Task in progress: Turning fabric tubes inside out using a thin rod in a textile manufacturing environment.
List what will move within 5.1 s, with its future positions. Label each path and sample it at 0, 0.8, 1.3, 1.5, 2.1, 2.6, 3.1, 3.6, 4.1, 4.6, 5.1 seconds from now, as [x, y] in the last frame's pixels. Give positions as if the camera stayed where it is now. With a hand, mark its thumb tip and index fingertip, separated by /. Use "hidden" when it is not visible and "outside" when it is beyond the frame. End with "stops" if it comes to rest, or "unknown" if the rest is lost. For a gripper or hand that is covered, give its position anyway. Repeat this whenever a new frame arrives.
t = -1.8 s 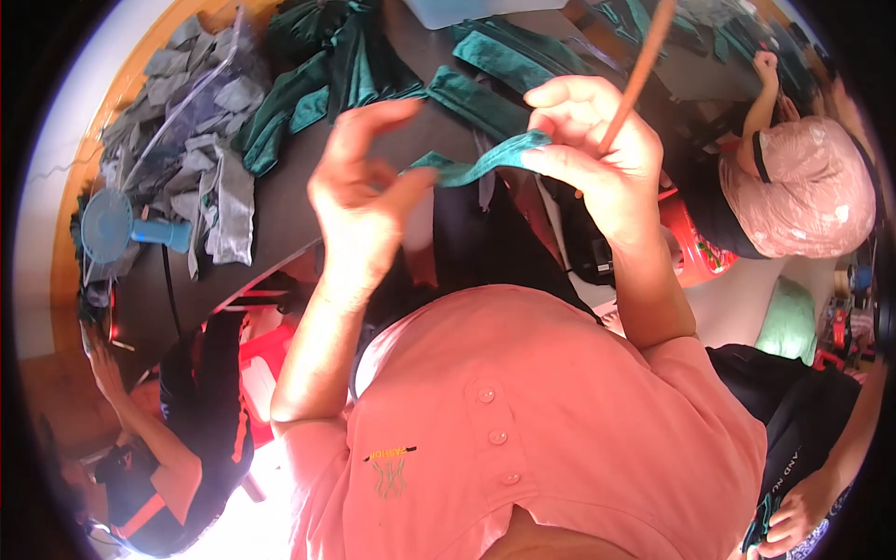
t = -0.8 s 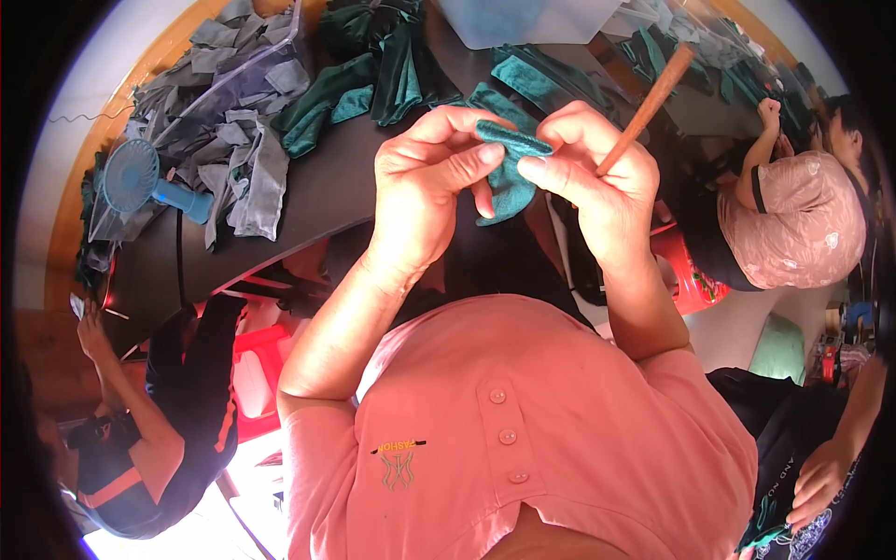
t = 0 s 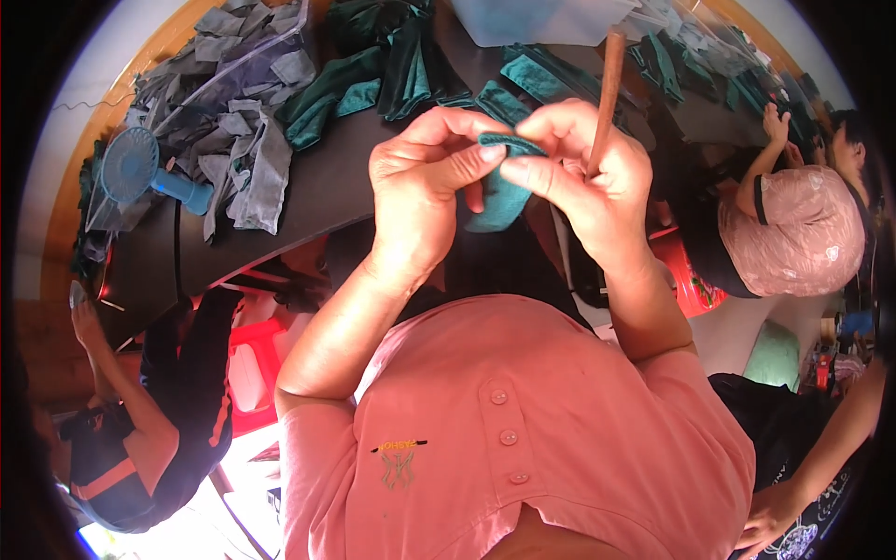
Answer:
thin wooden rod: [606, 109] [593, 100] [587, 97] [585, 96] [593, 162] [551, 130] [539, 104] [530, 112] [591, 121] [542, 99] [613, 84]
green velvet fabric tube: [503, 185] [401, 71] [405, 55] stops
green velvet fabric tube: [504, 102] [504, 102] [504, 102] [504, 102] [548, 127] [529, 124] [498, 109] [483, 127] [474, 125] [497, 141] [497, 126]
left hand: [492, 142]/[494, 131] [394, 96]/[392, 102] [457, 105]/[457, 99] [486, 97]/[492, 79] [478, 97]/[480, 77] [465, 96]/[466, 60] [444, 92]/[438, 76] [452, 112]/[448, 98] [367, 105]/[366, 96] [476, 147]/[482, 96] [477, 135]/[472, 109]
right hand: [517, 158]/[536, 151] [408, 26]/[412, 23] [481, 19]/[499, 24] [571, 136]/[587, 135] [566, 175]/[578, 166] [527, 157]/[552, 139] [517, 148]/[517, 119] [510, 162]/[495, 134] [539, 160]/[538, 140] [519, 151]/[521, 134] [525, 127]/[515, 86]

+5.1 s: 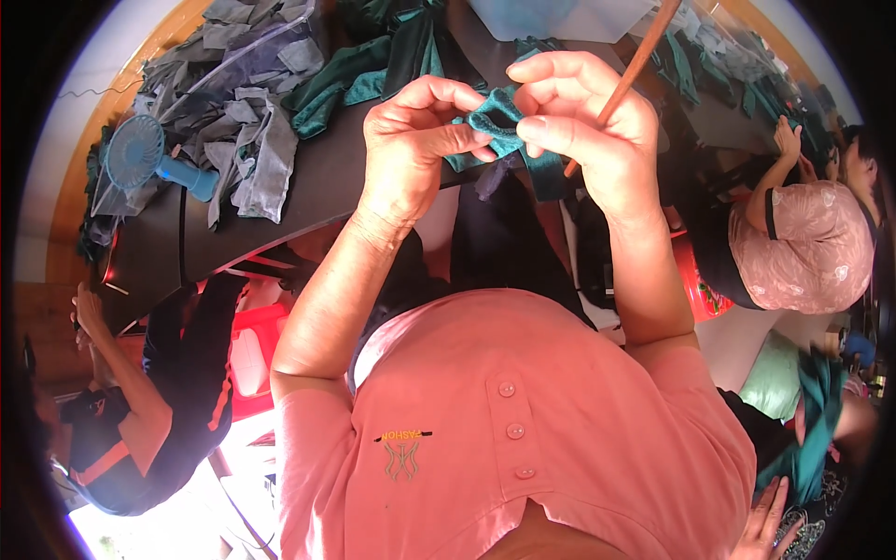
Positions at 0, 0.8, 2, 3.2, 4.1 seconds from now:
thin wooden rod: [626, 83] [649, 106] [620, 74] hidden [586, 35]
green velvet fabric tube: [498, 123] [471, 124] [501, 116] [405, 42] [428, 41]
left hand: [484, 129]/[479, 103] [476, 132]/[463, 104] [478, 130]/[476, 102] [393, 70]/[382, 63] [410, 115]/[400, 99]
right hand: [532, 123]/[523, 80] [498, 150]/[507, 103] [517, 130]/[536, 112] outside [613, 40]/[593, 57]

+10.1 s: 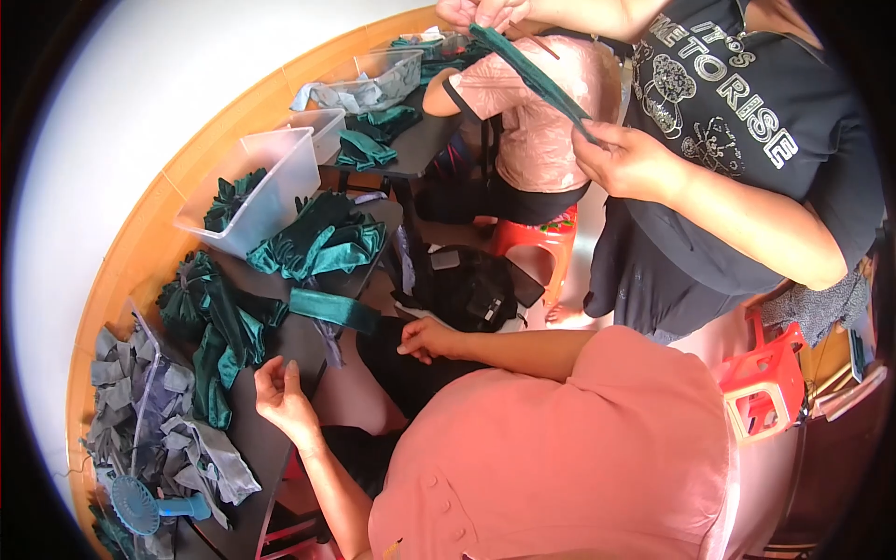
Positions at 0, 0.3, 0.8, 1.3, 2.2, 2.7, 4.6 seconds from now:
green velvet fabric tube: [535, 77] [535, 77] [535, 77] [535, 77] [298, 343] [296, 341] [506, 124]
left hand: [292, 366]/[283, 361] [291, 366]/[282, 362] [292, 362]/[282, 357] [292, 363]/[284, 359] [306, 348]/[296, 334] [302, 351]/[299, 345] [407, 398]/[406, 397]
right hand: [399, 350]/[410, 350] [400, 351]/[412, 350] [403, 349]/[413, 346] [420, 283]/[416, 304] [457, 264]/[459, 267] [495, 240]/[507, 220] [397, 368]/[400, 363]

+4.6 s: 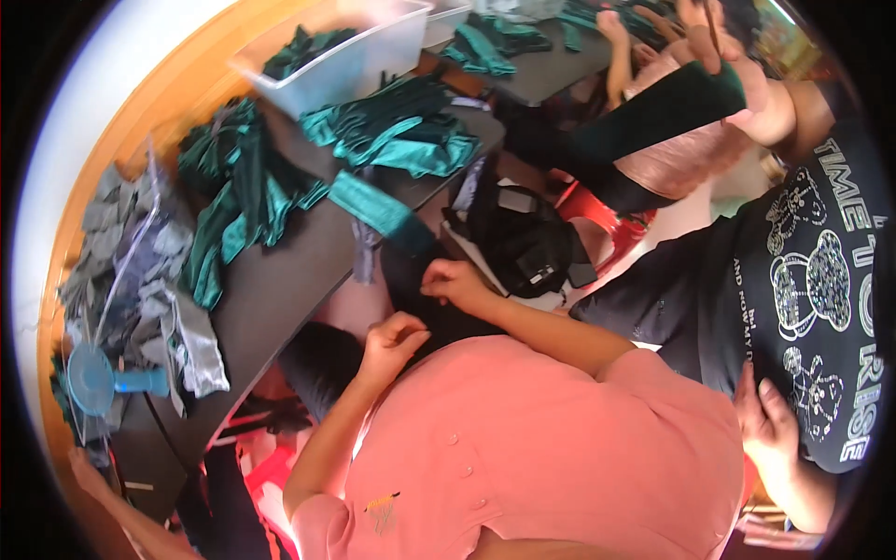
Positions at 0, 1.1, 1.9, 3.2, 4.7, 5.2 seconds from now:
left hand: [423, 332]/[421, 331] [373, 323]/[375, 322] stops

